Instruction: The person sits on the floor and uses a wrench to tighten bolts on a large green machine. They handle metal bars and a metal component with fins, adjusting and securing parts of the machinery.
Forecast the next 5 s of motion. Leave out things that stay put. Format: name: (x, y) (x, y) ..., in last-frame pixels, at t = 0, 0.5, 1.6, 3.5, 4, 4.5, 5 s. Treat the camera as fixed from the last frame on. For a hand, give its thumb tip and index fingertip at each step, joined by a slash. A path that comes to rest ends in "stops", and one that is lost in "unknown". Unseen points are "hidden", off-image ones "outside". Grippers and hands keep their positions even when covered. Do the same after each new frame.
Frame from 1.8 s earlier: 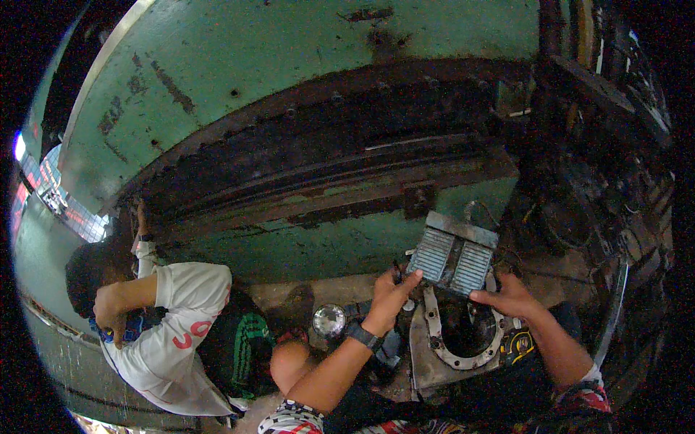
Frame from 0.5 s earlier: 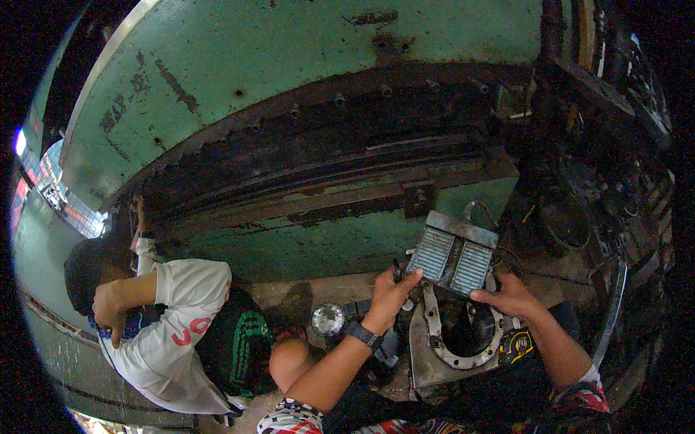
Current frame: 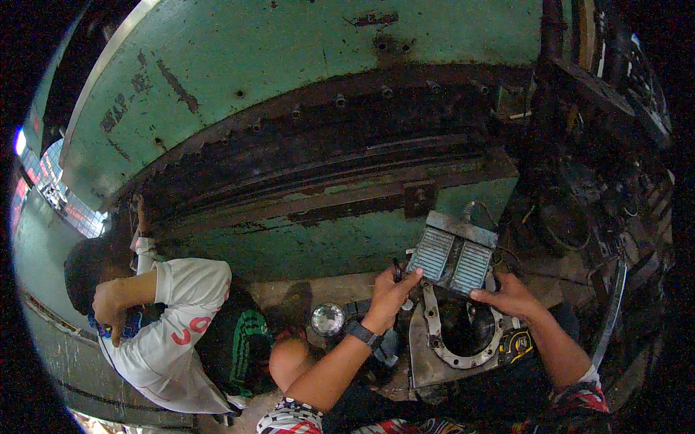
ribbed metal double foot pedal: (453, 255) (452, 255) (452, 255) (464, 286) (476, 287) (477, 245) (475, 244)
left hand: (420, 269)/(415, 276) (419, 270)/(417, 273) (419, 270)/(414, 275) (393, 250)/(391, 256) (447, 296)/(420, 283) (447, 250)/(437, 255) (444, 246)/(438, 262)
right hand: (473, 298)/(489, 273) (473, 296)/(487, 276) (473, 296)/(487, 277) (554, 296)/(557, 285) (568, 302)/(570, 290) (544, 241)/(546, 231) (550, 244)/(551, 240)

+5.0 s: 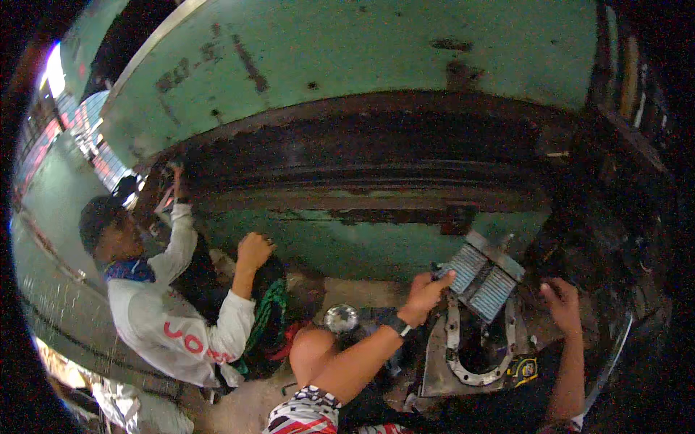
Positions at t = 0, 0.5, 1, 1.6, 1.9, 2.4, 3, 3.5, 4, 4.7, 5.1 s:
ribbed metal double foot pedal: (482, 276) (483, 278) (483, 283) (470, 303) (458, 300) (454, 298) (455, 297) (462, 290) (474, 292) (460, 294) (480, 289)
left hand: (455, 273)/(447, 286) (455, 276)/(446, 288) (451, 279)/(445, 286) (455, 296)/(447, 297) (452, 297)/(447, 300) (454, 298)/(446, 305) (451, 297)/(445, 300) (461, 291)/(454, 298) (463, 287)/(455, 280) (457, 289)/(450, 291) (471, 288)/(455, 283)
right hand: (546, 287)/(548, 284) (554, 278)/(556, 275) (482, 240)/(484, 226) (415, 176)/(431, 170) (413, 172)/(427, 171) (414, 171)/(423, 173) (412, 169)/(423, 171) (421, 162)/(432, 166) (422, 165)/(435, 171) (407, 163)/(418, 171) (425, 163)/(440, 172)

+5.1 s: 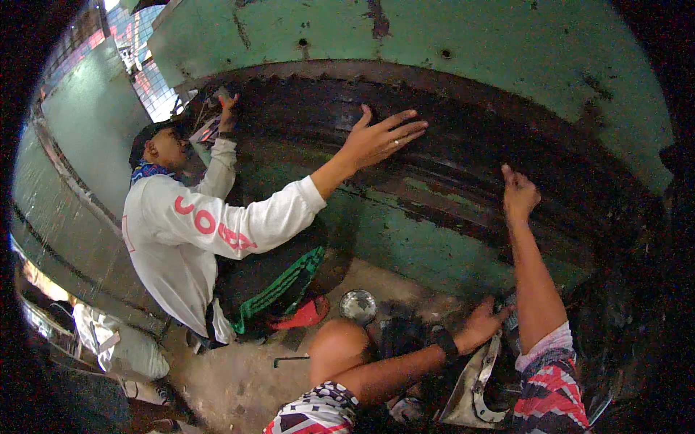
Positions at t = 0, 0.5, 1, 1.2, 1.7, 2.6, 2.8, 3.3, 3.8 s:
ribbed metal double foot pedal: (509, 311) (515, 310) (514, 310) (514, 309) (502, 306) (556, 320) (558, 320) hidden hidden
left hand: (509, 308)/(491, 298) (512, 309)/(503, 296) (511, 305)/(499, 299) (515, 302)/(506, 298) (501, 303)/(492, 297) (501, 316)/(501, 304) (503, 317)/(501, 301) (515, 340)/(479, 299) (509, 345)/(468, 295)
right hand: (502, 167)/(511, 181) (507, 170)/(517, 176) (505, 162)/(511, 181) (504, 163)/(510, 180) (469, 158)/(482, 168) (465, 117)/(490, 126) stops

